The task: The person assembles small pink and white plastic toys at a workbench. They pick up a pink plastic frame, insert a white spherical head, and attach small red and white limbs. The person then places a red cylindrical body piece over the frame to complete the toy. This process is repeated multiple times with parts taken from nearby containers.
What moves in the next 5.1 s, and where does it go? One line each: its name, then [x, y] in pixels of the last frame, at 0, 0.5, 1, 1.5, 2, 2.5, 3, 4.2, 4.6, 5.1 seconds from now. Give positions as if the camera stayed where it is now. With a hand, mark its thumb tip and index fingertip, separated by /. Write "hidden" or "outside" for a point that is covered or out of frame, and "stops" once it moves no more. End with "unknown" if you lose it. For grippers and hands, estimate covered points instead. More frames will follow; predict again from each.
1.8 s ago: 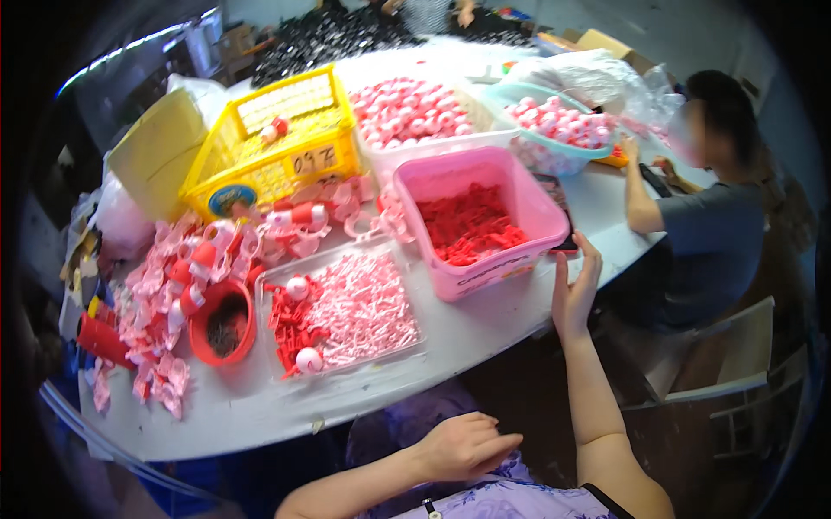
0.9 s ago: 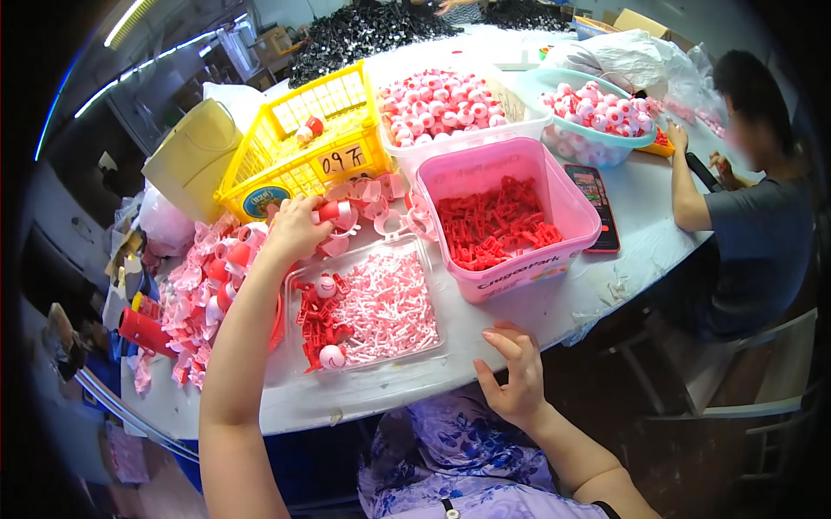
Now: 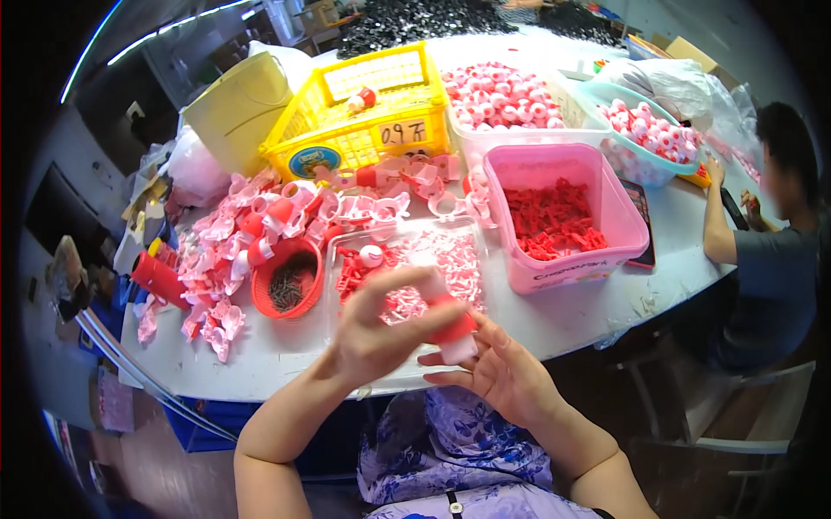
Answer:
pink and red toy frame with ring top: [447, 320] [470, 311] [507, 324] [497, 344] [490, 348] [477, 328] [476, 318] [466, 338] [460, 344] [472, 344]
small red plastic insert: hidden hidden hidden hidden hidden [392, 262] [464, 304] [461, 343] [459, 352] [472, 357]
left hand: [430, 322]/[455, 302] [430, 305]/[413, 264] [373, 268]/[375, 260] [368, 297]/[366, 289] [372, 301]/[378, 289] [392, 275]/[395, 262] [443, 312]/[450, 291] [430, 366]/[455, 348] [425, 371]/[447, 352] [450, 376]/[460, 355]
right hand: [499, 324]/[449, 305] [495, 295]/[453, 288] [539, 311]/[484, 309] [515, 351]/[481, 318] [508, 367]/[474, 329] [503, 329]/[461, 318] [509, 321]/[468, 303] [496, 343]/[461, 323] [490, 348]/[455, 330] [497, 356]/[468, 329]

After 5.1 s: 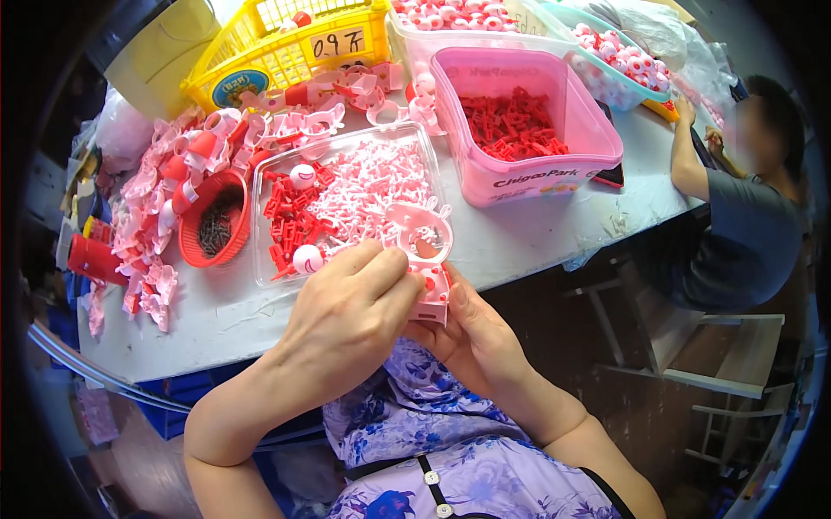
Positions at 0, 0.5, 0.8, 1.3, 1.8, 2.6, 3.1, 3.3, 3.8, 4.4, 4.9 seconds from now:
pink and red toy frame with ring top: [426, 269] [459, 267] [451, 271] [439, 278] [438, 276] [394, 294] [402, 293] [406, 293] [388, 302] [388, 312] [383, 297]
white spherical toy head with red stem: [308, 259] [308, 259] [308, 257] [309, 252] [238, 268] [259, 370] [257, 369] [253, 375] [251, 373] [262, 343] [267, 281]
small red plastic insert: [427, 283] [458, 285] [452, 287] [440, 292] [439, 289] [398, 309] [405, 308] [409, 308] [392, 315] [392, 327] [387, 312]
left hand: [404, 309]/[413, 281] [326, 197]/[329, 186] [341, 220]/[340, 208] [315, 264]/[317, 239] [263, 278]/[255, 242] [275, 362]/[258, 359] [265, 362]/[256, 356] [267, 369]/[250, 361] [260, 365]/[250, 361] [278, 350]/[247, 312] [252, 285]/[259, 248]
right hand: [457, 280]/[419, 251] [497, 274]/[441, 254] [492, 277]/[438, 257] [476, 283]/[424, 264] [472, 281]/[420, 267] [431, 295]/[379, 284] unknown

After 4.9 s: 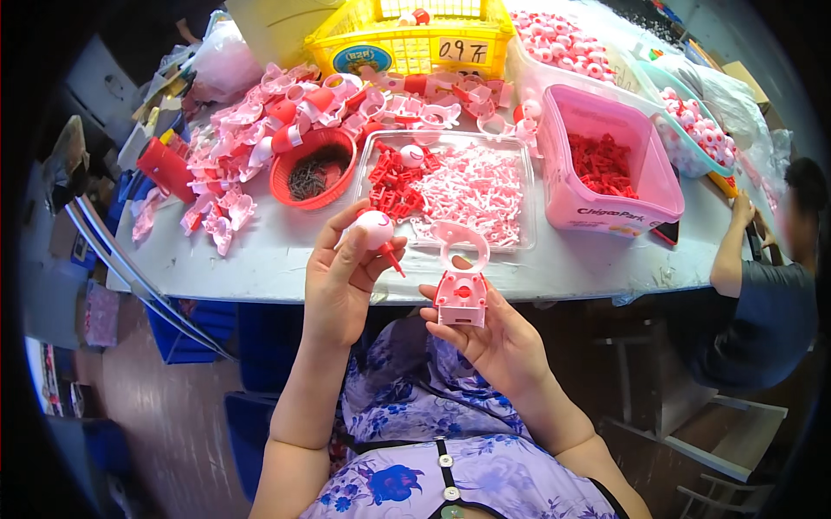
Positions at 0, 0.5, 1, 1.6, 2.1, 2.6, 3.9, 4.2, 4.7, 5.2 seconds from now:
white spherical toy head with red stem: [373, 230] [324, 283] [303, 316] [295, 317] [293, 315] [290, 304] [426, 219] [450, 227] [452, 240] [450, 240]
left hand: [352, 231]/[363, 203] [333, 294]/[301, 268] [319, 320]/[295, 309] [304, 318]/[291, 300] [286, 315]/[287, 302] [288, 305]/[284, 296] [427, 243]/[420, 179] [452, 250]/[437, 191] [455, 259]/[442, 221] [458, 254]/[442, 223]
right hand: [493, 286]/[454, 265] [501, 284]/[461, 262] [485, 284]/[441, 268] [488, 294]/[442, 275] [489, 294]/[439, 278] [493, 292]/[445, 274] [497, 277]/[448, 250] [497, 274]/[446, 252] [497, 277]/[451, 250] [489, 275]/[453, 251]

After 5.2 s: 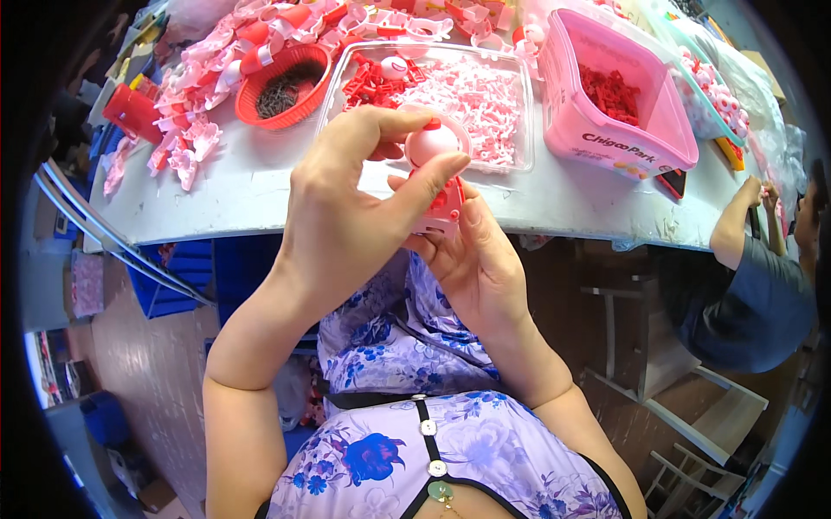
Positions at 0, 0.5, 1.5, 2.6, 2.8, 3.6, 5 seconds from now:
pink and red toy frame with ring top: [441, 188] [438, 186] [436, 184] [443, 202] [445, 195] [510, 214] [484, 193]
white spherical toy head with red stem: [432, 145] [430, 140] [428, 139] [444, 164] [450, 161] [513, 187] [490, 162]
small red plastic insert: [440, 200] [436, 198] [436, 197] [440, 214] [445, 211] [507, 231] [482, 206]
left hand: [441, 164]/[423, 125] [439, 158]/[420, 119] [440, 153]/[418, 121] [429, 188]/[426, 153] [429, 169]/[429, 144] [445, 144]/[450, 133] [451, 189]/[452, 179]
right hand: [479, 193]/[436, 167] [474, 193]/[430, 167] [475, 195]/[427, 169] [487, 216]/[438, 186] [492, 204]/[436, 182] [548, 227]/[491, 209] [526, 205]/[475, 185]

